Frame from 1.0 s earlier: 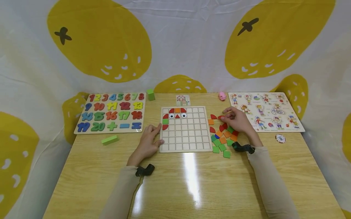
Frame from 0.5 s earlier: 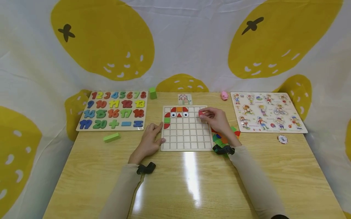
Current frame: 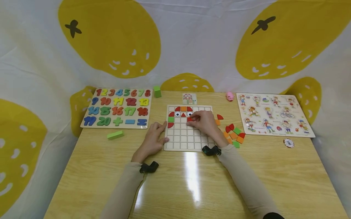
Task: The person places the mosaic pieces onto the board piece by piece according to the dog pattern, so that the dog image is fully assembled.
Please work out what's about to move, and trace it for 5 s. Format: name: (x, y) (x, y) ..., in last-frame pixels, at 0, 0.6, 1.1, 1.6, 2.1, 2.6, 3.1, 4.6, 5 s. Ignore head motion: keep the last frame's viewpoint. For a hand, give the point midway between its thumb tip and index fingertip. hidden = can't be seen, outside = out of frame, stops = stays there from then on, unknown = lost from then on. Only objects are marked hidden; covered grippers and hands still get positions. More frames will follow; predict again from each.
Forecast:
red quarter-circle mosaic piece: (228, 130) (228, 130) (229, 129) (226, 120) (192, 124) stops
red quarter-circle mosaic piece: (220, 117) (220, 117) (220, 117) (220, 117) (220, 117) (220, 117) hidden (200, 110) (182, 117)
right hand: (188, 121) (194, 120) (232, 126) (226, 121) (192, 125) (191, 125) (207, 118) (200, 109) (182, 116)

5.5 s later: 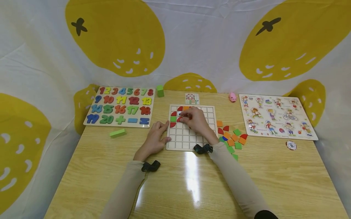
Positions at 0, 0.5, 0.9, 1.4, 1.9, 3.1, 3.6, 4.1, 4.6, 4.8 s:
red quarter-circle mosaic piece: (226, 128) (226, 128) (226, 126) (225, 124) (226, 121) (180, 125) stops
right hand: (179, 118) (189, 118) (226, 126) (225, 125) (227, 122) (179, 127) (181, 125) (223, 125) (222, 123) (223, 120)

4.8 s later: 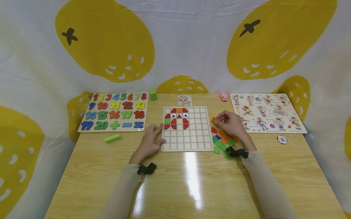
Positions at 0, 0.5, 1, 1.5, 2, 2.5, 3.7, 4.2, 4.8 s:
orange square mosaic piece: (214, 120) (185, 123) (180, 127) stops
green square mosaic piece: (229, 128) (229, 128) (229, 128) (229, 128) (229, 128) (230, 128) (180, 133) stops
right hand: (215, 119) (185, 124) (179, 127) (179, 128) (202, 122) (229, 127) (181, 134) (182, 134) (206, 138)

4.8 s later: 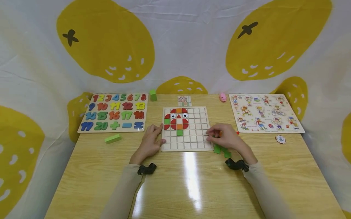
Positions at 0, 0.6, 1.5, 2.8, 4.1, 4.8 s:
green square mosaic piece: hidden (218, 143) hidden (180, 138) stops
green square mosaic piece: (223, 148) (223, 148) (223, 148) hidden (181, 144) (180, 145)
right hand: (206, 138) (219, 145) (204, 136) (212, 147) (181, 147) (180, 147)

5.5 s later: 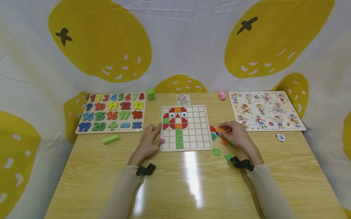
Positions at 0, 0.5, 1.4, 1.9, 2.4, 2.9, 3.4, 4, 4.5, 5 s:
orange square mosaic piece: (220, 130) (222, 129) (225, 128) (190, 131) (185, 131) stops
orange square mosaic piece: (226, 136) (226, 136) (226, 136) (226, 136) (226, 136) (226, 136) (224, 133) (221, 130) (186, 138) (186, 138)
right hand: (220, 131) (211, 129) (224, 126) (190, 132) (186, 132) (186, 132) (224, 134) (219, 129) (185, 140) (191, 139)

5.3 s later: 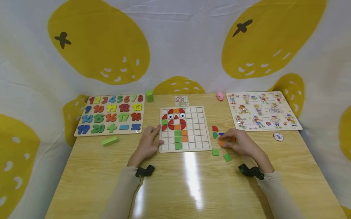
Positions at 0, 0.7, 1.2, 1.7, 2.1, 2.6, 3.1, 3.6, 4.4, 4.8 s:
orange square mosaic piece: (222, 143) (218, 138) (192, 131) stops
orange square mosaic piece: (233, 138) (233, 138) (233, 138) (233, 138) (233, 138) (233, 141) (194, 134) (191, 139) stops
red quarter-circle mosaic piece: (233, 133) (233, 133) (233, 133) (233, 133) (233, 133) (233, 133) (233, 133) (233, 133) (233, 133) (216, 130)
right hand: (219, 143) (218, 138) (192, 133) (192, 133) (232, 136) (235, 141) (196, 137) (191, 141) (230, 136) (216, 135)

